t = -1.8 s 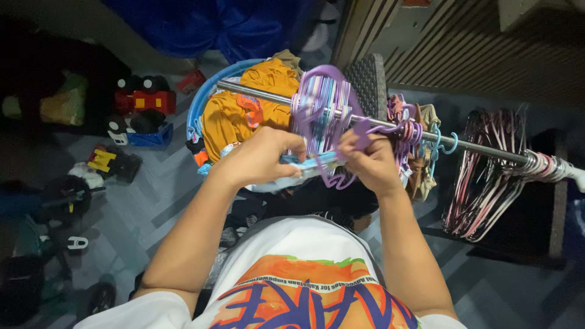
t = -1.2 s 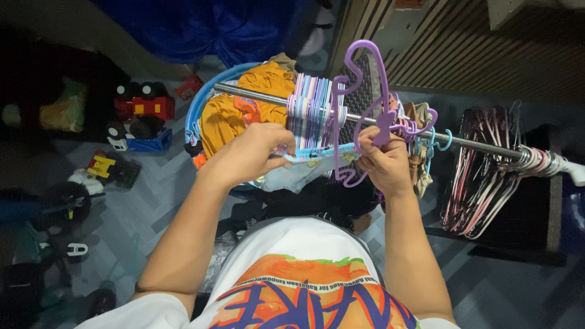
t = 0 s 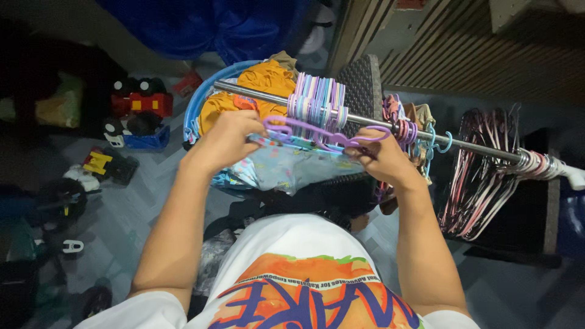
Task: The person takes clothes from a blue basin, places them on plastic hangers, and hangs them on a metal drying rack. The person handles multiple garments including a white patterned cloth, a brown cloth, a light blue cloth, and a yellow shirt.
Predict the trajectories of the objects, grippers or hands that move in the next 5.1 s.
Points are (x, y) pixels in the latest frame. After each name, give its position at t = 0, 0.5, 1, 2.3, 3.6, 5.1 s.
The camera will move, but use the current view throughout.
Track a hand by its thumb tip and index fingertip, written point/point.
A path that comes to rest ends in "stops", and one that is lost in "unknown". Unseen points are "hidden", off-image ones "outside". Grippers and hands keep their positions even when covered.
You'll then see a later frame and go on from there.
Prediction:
purple plastic hanger: (327, 136) (316, 147) (424, 155) (446, 154) (443, 151) (443, 151)
pale blue patterned underwear: (297, 164) (303, 162) (383, 175) (435, 171) (442, 177) (442, 177)
light blue underwear: (229, 175) (229, 175) (229, 175) (229, 175) (269, 154) (270, 144)
left hand: (258, 148)/(267, 135) (278, 162)/(284, 102) (310, 213)/(318, 204) (255, 141)/(251, 139) (266, 153)/(261, 147) (274, 121)/(270, 112)
right hand: (358, 157)/(351, 150) (337, 161)/(332, 151) (441, 185)/(434, 176) (449, 163)/(452, 155) (339, 139)/(338, 141) (376, 170)/(372, 166)

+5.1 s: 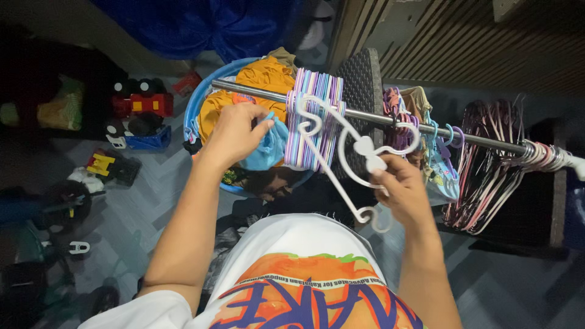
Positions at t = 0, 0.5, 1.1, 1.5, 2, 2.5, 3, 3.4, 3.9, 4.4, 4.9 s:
light blue underwear: (268, 146) (264, 156) (294, 175) (273, 180) (280, 170) (283, 126) (276, 159) (282, 138) (292, 174) (293, 162) (288, 141)
white plastic hanger: (356, 155) (353, 153) (347, 144) (347, 145) (335, 143) (339, 125) (353, 137) (357, 157) (352, 157) (383, 152) (320, 151)
left hand: (272, 122)/(268, 113) (269, 130)/(269, 127) (281, 150)/(284, 151) (280, 150)/(286, 150) (280, 148)/(284, 141) (276, 108)/(273, 97) (274, 116)/(284, 119) (274, 121)/(275, 121) (294, 122)/(300, 125) (278, 109)/(287, 114) (256, 105)/(267, 101)
right hand: (376, 170)/(372, 166) (378, 164)/(373, 162) (367, 143)/(364, 143) (377, 150)/(373, 146) (359, 146)/(356, 141) (359, 146)/(356, 141) (381, 151)/(378, 150) (387, 166)/(381, 166) (378, 164)/(374, 169) (399, 146)/(374, 170) (306, 170)/(308, 159)

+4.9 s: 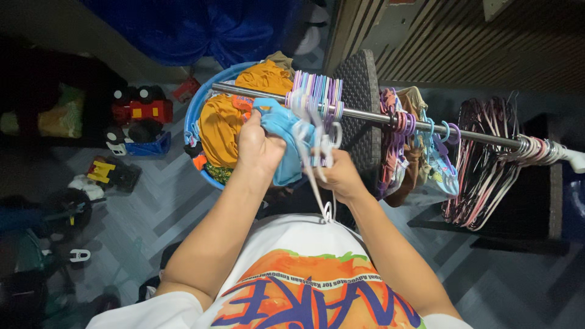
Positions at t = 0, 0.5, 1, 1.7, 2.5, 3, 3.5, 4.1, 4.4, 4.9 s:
light blue underwear: (288, 142) (293, 157) (308, 152) (326, 173) (320, 163) (304, 166) (324, 168) (308, 187) (323, 167) (300, 139)
white plastic hanger: (320, 151) (350, 145) (349, 133) (391, 139) (380, 148) (368, 133) (395, 138) (380, 156) (362, 164) (374, 141)
left hand: (256, 107)/(267, 103) (269, 114)/(279, 106) (291, 159)/(298, 147) (290, 168)/(299, 164) (292, 132)/(330, 118) (274, 150)/(299, 153) (307, 163)/(296, 153) (313, 141)/(318, 144) (325, 150)/(324, 149) (281, 153)/(281, 126)
right hand: (307, 170)/(308, 159) (316, 154)/(315, 147) (335, 149)/(337, 144) (355, 157)/(354, 157) (353, 159)/(334, 145) (350, 155)/(348, 155) (353, 165)/(330, 151) (391, 167)/(384, 164) (371, 173)/(370, 177) (388, 157)/(381, 164)

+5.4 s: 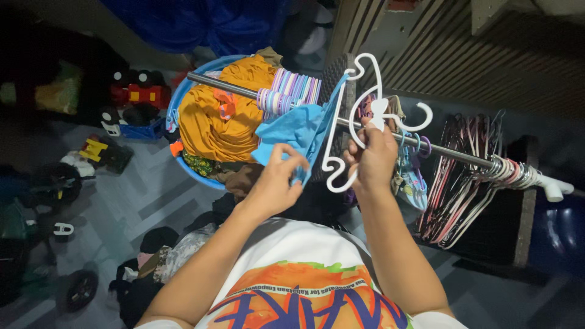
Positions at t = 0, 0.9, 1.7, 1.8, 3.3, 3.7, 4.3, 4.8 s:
light blue underwear: (297, 135) (309, 139) (311, 154) (325, 159) (401, 213) (393, 211) (403, 198) (420, 187)
white plastic hanger: (366, 121) (381, 126) (365, 134) (375, 136) (423, 169) (407, 166) (416, 163) (423, 166)
left hand: (295, 182)/(306, 165) (320, 183)/(322, 177) (317, 172)/(322, 133) (314, 171)/(313, 123) (292, 205)/(291, 196) (265, 185)/(261, 181) (254, 177)/(242, 172) (238, 171)/(229, 172)
right hand: (370, 123)/(364, 120) (375, 126)/(375, 125) (352, 137)/(352, 136) (360, 140)/(362, 134) (425, 173)/(431, 170) (407, 168)/(405, 172) (410, 168)/(404, 169) (403, 184)/(401, 187)

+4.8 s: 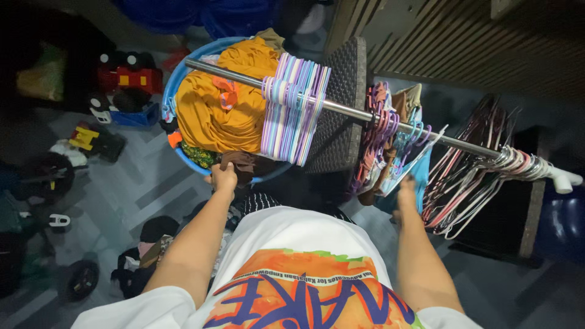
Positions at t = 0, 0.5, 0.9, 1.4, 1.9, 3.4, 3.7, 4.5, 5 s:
light blue underwear: (416, 175) (403, 170) (368, 203) (395, 160) stops
white plastic hanger: (420, 157) (411, 154) (407, 144) stops
pale blue patterned underwear: hidden hidden hidden hidden hidden (224, 96) (253, 109) (256, 137) (253, 140)
left hand: (232, 163)/(223, 164) (225, 166)/(214, 167) (225, 151)/(211, 151) (249, 181)/(238, 165) (222, 158)/(215, 157) (191, 76)/(193, 71) (184, 70)/(180, 52) (229, 106)/(232, 97) (223, 123)/(238, 94)
right hand: (399, 172)/(397, 176) (383, 184)/(397, 177) (377, 189)/(381, 190) (348, 215)/(349, 219) (321, 216)/(335, 218) (278, 164)/(282, 150) (288, 126)/(283, 115) (275, 132)/(279, 107) (274, 152)/(276, 150)

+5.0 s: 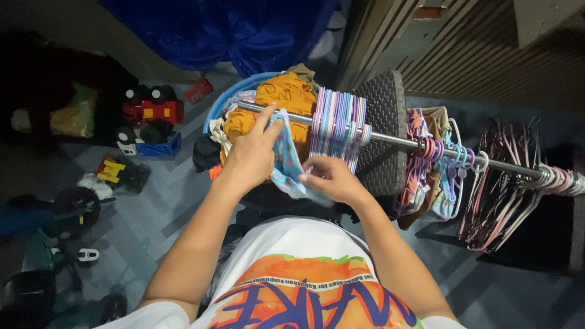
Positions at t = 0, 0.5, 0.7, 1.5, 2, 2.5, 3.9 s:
pale blue patterned underwear: (291, 164) (305, 171) (301, 172) (327, 167) (333, 172) (353, 193) (436, 202)
purple plastic hanger: hidden (358, 140) (361, 147) (381, 133) (350, 159) (372, 191) (451, 194)
left hand: (265, 151)/(279, 123) (286, 158)/(299, 133) (283, 157)/(296, 132) (309, 150)/(318, 120) (295, 125)/(298, 123) (318, 140)/(327, 132) (338, 210)/(337, 196)
right hand: (309, 176)/(310, 173) (351, 153)/(357, 154) (358, 154)/(365, 154) (359, 159)/(365, 154) (381, 188)/(376, 176) (405, 221)/(397, 206) (458, 205)/(463, 205)

